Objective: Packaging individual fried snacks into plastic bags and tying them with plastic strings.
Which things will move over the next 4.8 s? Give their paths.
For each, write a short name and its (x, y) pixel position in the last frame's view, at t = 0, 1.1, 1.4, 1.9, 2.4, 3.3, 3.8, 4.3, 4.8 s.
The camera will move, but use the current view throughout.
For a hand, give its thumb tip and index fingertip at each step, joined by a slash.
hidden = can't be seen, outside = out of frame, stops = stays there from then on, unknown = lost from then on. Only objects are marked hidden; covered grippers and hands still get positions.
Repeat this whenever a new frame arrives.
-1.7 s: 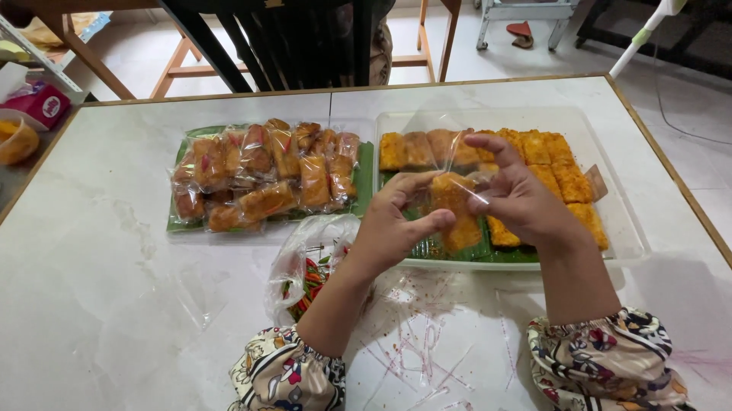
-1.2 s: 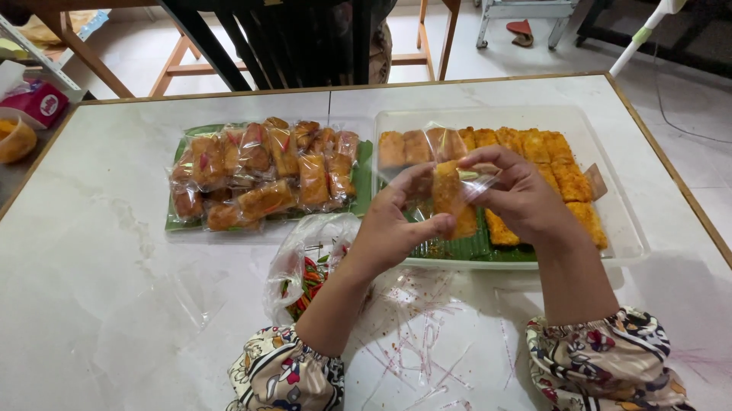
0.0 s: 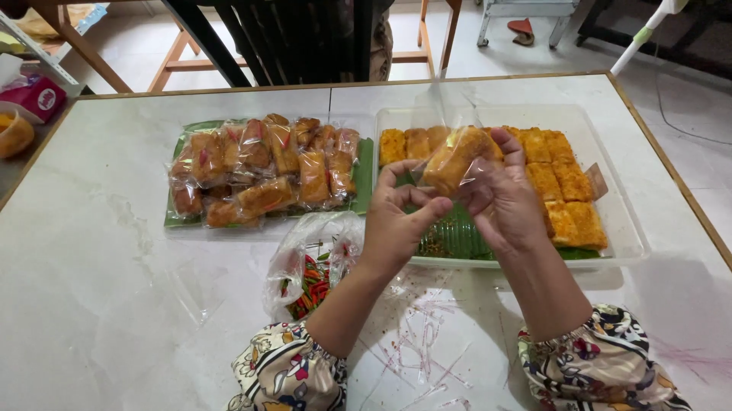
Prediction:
breaded fried snack roll: (455, 160) (428, 173) (436, 181) (431, 177) (442, 194) (350, 156) (343, 157) (324, 154) (319, 154)
small clear plastic bag: (453, 143) (441, 178) (449, 194) (453, 197) (466, 211) (382, 136) (383, 133) (363, 133) (355, 128)
left hand: (455, 206)/(422, 167) (426, 182)/(410, 159) (448, 205)/(434, 174) (456, 214)/(443, 184) (424, 183)/(427, 173) (360, 163)/(358, 144) (347, 166)/(342, 143) (330, 163)/(327, 135) (322, 161)/(318, 135)
right hand: (473, 162)/(497, 134) (448, 193)/(476, 137) (444, 206)/(454, 171) (460, 175)/(472, 165) (460, 195)/(467, 171) (501, 215)/(472, 163) (323, 292)/(327, 294) (336, 299)/(331, 280) (295, 314)/(308, 297)

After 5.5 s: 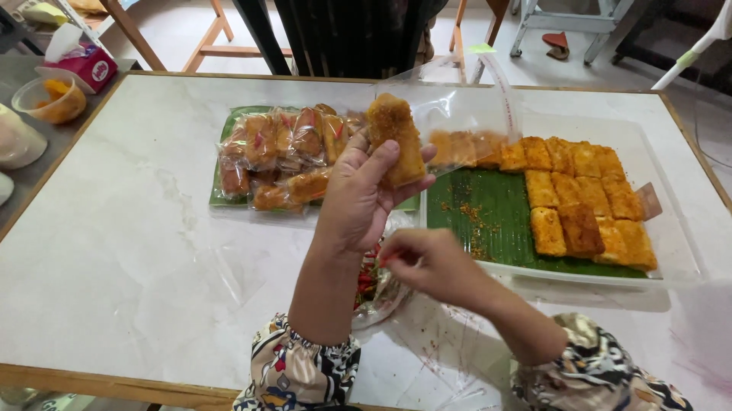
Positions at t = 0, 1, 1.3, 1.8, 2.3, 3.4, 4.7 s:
breaded fried snack roll: (396, 140) (467, 183) (486, 200) (491, 204) (466, 180) (534, 228) (461, 227)
small clear plastic bag: (441, 119) (513, 181) (531, 195) (529, 198) (502, 164) (533, 207) (489, 208)
small red chili pepper: (388, 259) (521, 191) (527, 177) (497, 192) (460, 169) (525, 243) hidden
left hand: (394, 147)/(392, 125) (468, 185)/(472, 167) (490, 202)/(497, 177) (504, 215)/(500, 187) (479, 184)/(457, 149) (490, 186)/(494, 143) (453, 165)/(459, 171)
right hand: (388, 268)/(380, 264) (537, 185)/(540, 180) (542, 170)/(549, 156) (501, 189)/(520, 187) (556, 173)/(571, 178) (563, 187)/(583, 138) (523, 238)/(530, 189)

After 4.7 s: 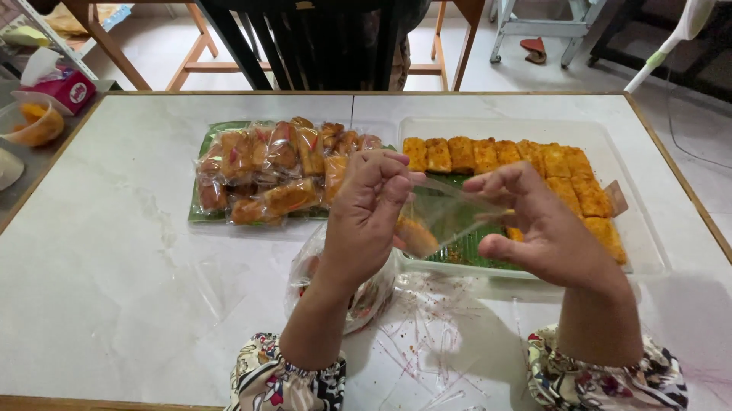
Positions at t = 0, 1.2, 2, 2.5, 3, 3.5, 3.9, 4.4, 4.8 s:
breaded fried snack roll: (416, 236) (463, 264) (440, 249) (434, 241) (427, 232) (419, 222) (385, 227) (373, 225) (408, 235)
small clear plastic bag: (441, 217) (471, 248) (479, 257) (487, 265) (478, 262) (438, 215) (410, 212) (391, 203) (425, 218)
small red chili pepper: hidden hidden hidden hidden hidden (403, 232) (371, 238) (360, 239) (395, 244)
thin plastic seal strip: hidden hidden hidden hidden hidden (563, 236) (451, 353) hidden hidden
left hand: (405, 177)/(413, 182) (480, 214)/(478, 208) (478, 232)/(479, 234) (486, 233)/(471, 239) (477, 227)/(474, 235) (380, 176)/(386, 181) (350, 164)/(354, 169) (320, 162)/(325, 170) (353, 162)/(358, 174)
right hand: (480, 244)/(485, 197) (485, 223)/(488, 222) (489, 232)/(504, 241) (485, 234)/(474, 222) (488, 230)/(482, 235) (701, 238)/(675, 244) (469, 345)/(468, 353) (450, 380)/(427, 307) (434, 220)/(420, 212)

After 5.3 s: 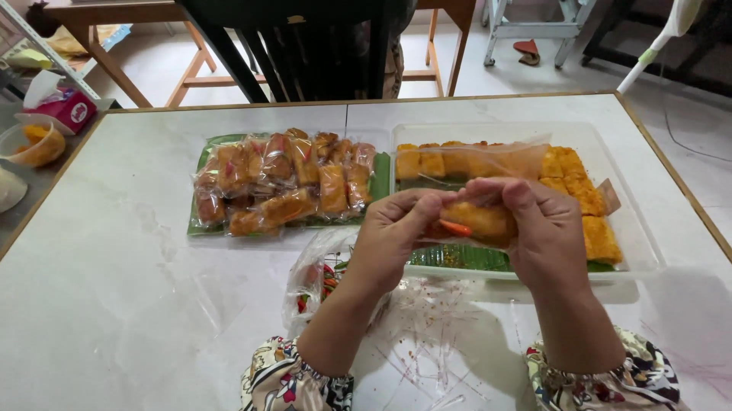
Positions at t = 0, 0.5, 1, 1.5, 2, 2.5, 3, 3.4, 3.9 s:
breaded fried snack roll: (475, 221) (456, 210) (459, 199) (454, 195) (460, 192) (466, 204) (461, 214) (448, 205) (466, 217)
small clear plastic bag: (478, 194) (463, 189) (459, 185) (461, 181) (463, 181) (463, 195) (459, 211) (450, 205) (455, 215)
small red chili pepper: (454, 227) (438, 221) (452, 215) hidden hidden hidden hidden hidden hidden
left hand: (439, 197)/(454, 194) (424, 189)/(432, 190) (428, 185)/(436, 185) (422, 194)/(422, 205) (421, 192)/(415, 217) (420, 191)/(408, 213) (419, 197)/(399, 218) (405, 204)/(389, 201) (457, 215)/(436, 202)
right hand: (511, 178)/(480, 181) (480, 192)/(461, 186) (502, 179)/(485, 189) (519, 176)/(495, 194) (509, 181)/(514, 193) (514, 181)/(519, 191) (499, 188)/(518, 199) (528, 185)/(515, 179) (462, 232)/(466, 201)

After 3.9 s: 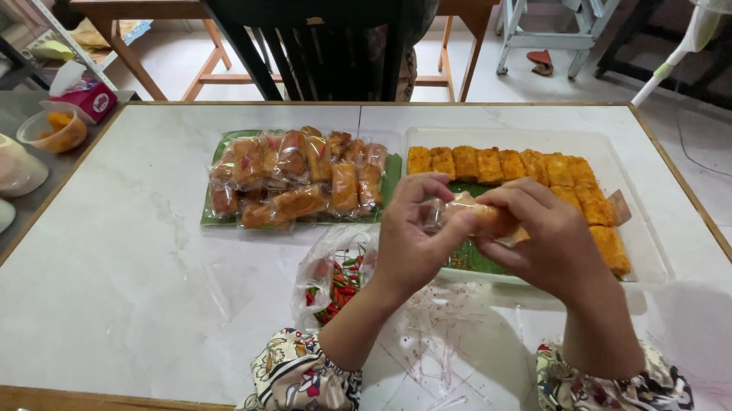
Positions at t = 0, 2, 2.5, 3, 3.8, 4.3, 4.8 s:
breaded fried snack roll: (480, 218) (345, 148) stops
small clear plastic bag: (469, 216) (345, 148) stops
small clear plastic bag: hidden hidden hidden hidden (473, 217) (477, 227) (487, 229)
left hand: (474, 215)/(452, 202) (460, 251)/(462, 205) unknown
right hand: (475, 233)/(482, 203) (543, 223)/(536, 214) (554, 406)/(539, 303) (544, 409)/(507, 349) (527, 225)/(493, 233) (511, 242)/(503, 239) (504, 216)/(515, 203)

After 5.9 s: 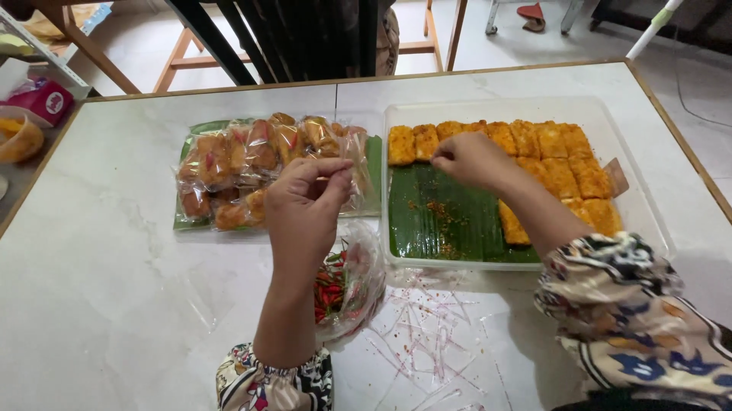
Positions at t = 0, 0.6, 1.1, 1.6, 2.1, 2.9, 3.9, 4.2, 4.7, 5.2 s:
small clear plastic bag: (357, 177) (328, 172) (326, 174) (365, 189) (411, 190) (412, 182) (435, 166) (425, 173) (429, 209) (409, 211)
breaded fried snack roll: (400, 145) (398, 148) (400, 161) (400, 185) (463, 167) (442, 188) (424, 166) (407, 180) (407, 204) (407, 231)
left hand: (349, 174)/(350, 163) (313, 170)/(312, 160) (310, 168)/(310, 158) (352, 171)/(353, 159) (407, 186)/(409, 168) (417, 184)/(422, 165) (438, 202)/(445, 160) (443, 203)/(450, 172) (420, 194)/(431, 174) (398, 173)/(395, 163)
right hand: (435, 168)/(433, 169) (400, 139)/(407, 136) (396, 159)/(404, 141) (391, 189)/(399, 161) (468, 175)/(503, 144) (442, 186)/(462, 164) (436, 177)/(455, 143) (439, 182)/(451, 151) (428, 210)/(438, 167) (405, 212)/(418, 170)

